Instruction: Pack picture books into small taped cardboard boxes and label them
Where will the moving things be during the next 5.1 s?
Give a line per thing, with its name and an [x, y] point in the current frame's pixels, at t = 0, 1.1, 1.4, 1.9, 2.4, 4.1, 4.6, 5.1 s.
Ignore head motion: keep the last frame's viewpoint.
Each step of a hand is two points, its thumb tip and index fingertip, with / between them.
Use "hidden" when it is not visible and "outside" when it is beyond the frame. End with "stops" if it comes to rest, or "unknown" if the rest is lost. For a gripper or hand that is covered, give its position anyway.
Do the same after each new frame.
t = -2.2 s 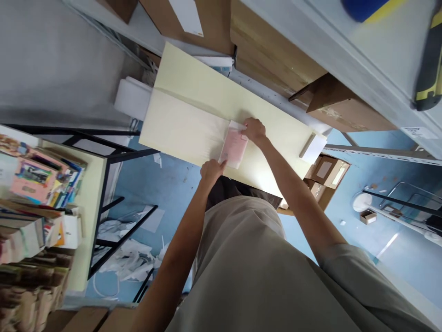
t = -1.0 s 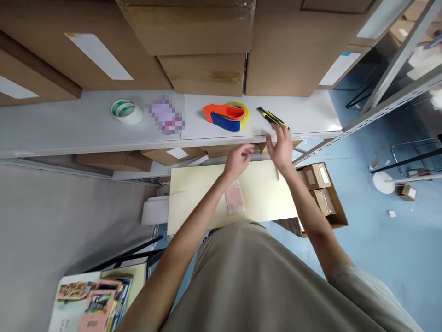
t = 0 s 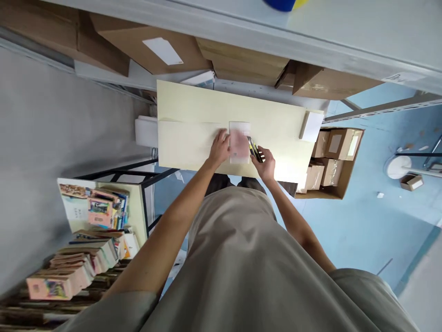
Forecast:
pink book in white foam wrap: [240, 143] [240, 143] [240, 143] [240, 143] [240, 143] [246, 132] [227, 115] [186, 96]
yellow and black utility knife: [255, 150] [230, 141] [230, 160] [243, 176] [369, 10] [382, 10] stops
left hand: [229, 148]/[232, 136] [223, 146]/[229, 132] [226, 148]/[229, 132] [228, 148]/[230, 130] [324, 70]/[361, 24] [242, 138]/[240, 135] [215, 128]/[212, 124] [183, 123]/[189, 122]
right hand: [252, 153]/[255, 146] [232, 147]/[232, 140] [233, 166]/[232, 160] [244, 181]/[246, 171] [359, 40]/[377, 5] [246, 142]/[245, 133] [224, 129]/[227, 116] [159, 110]/[178, 117]

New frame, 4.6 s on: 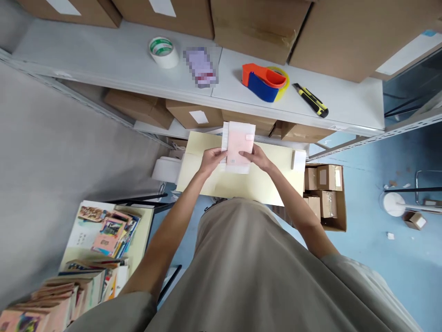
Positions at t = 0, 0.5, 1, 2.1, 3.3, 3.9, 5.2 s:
pink book in white foam wrap: [239, 147] [214, 137] [196, 144] [197, 149] [200, 152] stops
small cardboard box with white labels: hidden hidden hidden hidden outside outside [194, 199]
left hand: [232, 152]/[228, 153] [210, 152]/[214, 152] [187, 147]/[191, 143] [193, 153]/[194, 152] [63, 239]/[64, 239] outside [179, 198]/[178, 193]
right hand: [239, 152]/[239, 147] [202, 141]/[208, 148] [197, 140]/[200, 150] [192, 151]/[192, 153] [83, 187]/[95, 186] outside [223, 187]/[227, 181]

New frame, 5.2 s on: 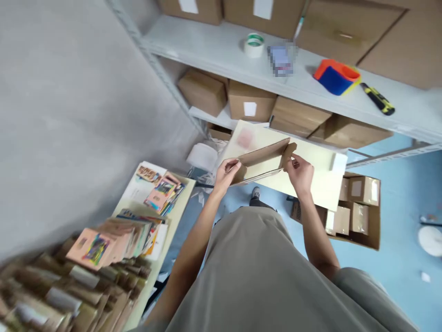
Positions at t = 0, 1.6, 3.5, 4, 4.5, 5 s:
small cardboard box with white labels: [262, 160] [299, 151] [287, 150] [285, 155] [294, 130] [294, 130]
orange and blue tape dispenser: [337, 77] [337, 77] [337, 77] [337, 77] [332, 74] [325, 97]
left hand: [241, 162]/[237, 160] [277, 155]/[277, 149] [277, 142]/[272, 146] [275, 146]/[271, 139] [323, 84]/[330, 78] [313, 117]/[312, 111]
right hand: [288, 156]/[285, 156] [317, 158]/[314, 157] [305, 145]/[302, 156] [304, 151]/[305, 146] [327, 83]/[336, 73] [321, 104]/[323, 106]

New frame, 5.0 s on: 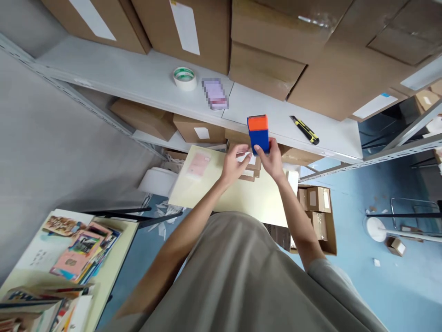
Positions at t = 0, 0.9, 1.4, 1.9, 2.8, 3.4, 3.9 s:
small cardboard box with white labels: [247, 164] [247, 164] [247, 164] [247, 164] [247, 164] [233, 158] [242, 159]
orange and blue tape dispenser: [259, 135] [246, 174] [250, 181] [264, 197] [274, 178] [282, 181] [291, 185]
left hand: [250, 154]/[250, 149] [241, 163]/[240, 156] [242, 166]/[240, 169] [229, 171]/[226, 176] [227, 157]/[225, 152] [236, 176]/[233, 155] [235, 180]/[238, 172]
right hand: [255, 143]/[261, 141] [243, 185]/[249, 180] [248, 191]/[252, 184] [266, 206]/[267, 197] [273, 190]/[268, 184] [273, 192]/[273, 186] [280, 199]/[284, 192]

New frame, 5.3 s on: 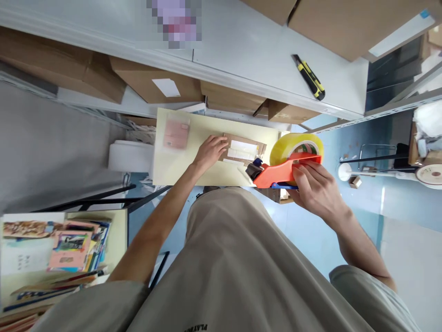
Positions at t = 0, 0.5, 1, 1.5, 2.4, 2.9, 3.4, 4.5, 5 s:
orange and blue tape dispenser: [287, 164] [260, 161] [262, 157] [253, 161] [254, 153] [255, 150] [254, 151] [256, 150] [251, 150]
left hand: [225, 148]/[230, 146] [232, 152]/[236, 134] [231, 151]/[236, 135] [232, 158]/[234, 146] [236, 156]/[234, 149] [246, 165]/[239, 160] [238, 158]/[226, 160] [214, 145]/[215, 151] [219, 146]/[222, 152]
right hand: [283, 183]/[283, 174] [261, 179]/[260, 173] [264, 174]/[264, 168] [258, 174]/[255, 167] [260, 159]/[259, 155] [260, 156]/[260, 153] [260, 156]/[259, 154] [256, 151]/[261, 150] [250, 152]/[260, 153]

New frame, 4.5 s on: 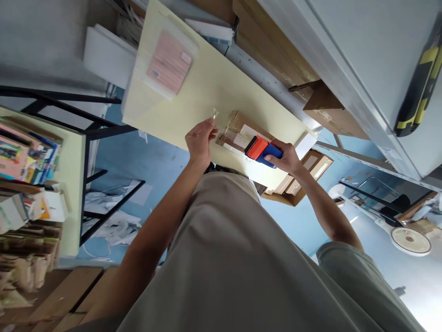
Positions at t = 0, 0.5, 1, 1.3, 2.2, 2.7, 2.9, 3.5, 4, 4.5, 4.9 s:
orange and blue tape dispenser: [263, 151] [257, 149] [258, 147] [256, 147] [306, 176] [291, 163] [271, 156] [274, 161] [388, 14] outside outside
left hand: [213, 116]/[213, 122] [222, 117]/[222, 126] [225, 121]/[218, 117] [232, 123]/[230, 129] [236, 127]/[237, 130] [231, 126]/[231, 131] [216, 118]/[216, 122] [220, 119]/[213, 101] [343, 78]/[398, 25] [237, 110]/[244, 97] [227, 129]/[219, 125]
right hand: [262, 156]/[269, 153] [254, 153]/[266, 155] [255, 152]/[267, 153] [253, 151]/[263, 152] [301, 176]/[308, 182] [289, 163]/[299, 164] [272, 158]/[280, 158] [274, 165]/[277, 171] [359, 70]/[392, 30] [319, 109]/[350, 78] [254, 145]/[255, 143]

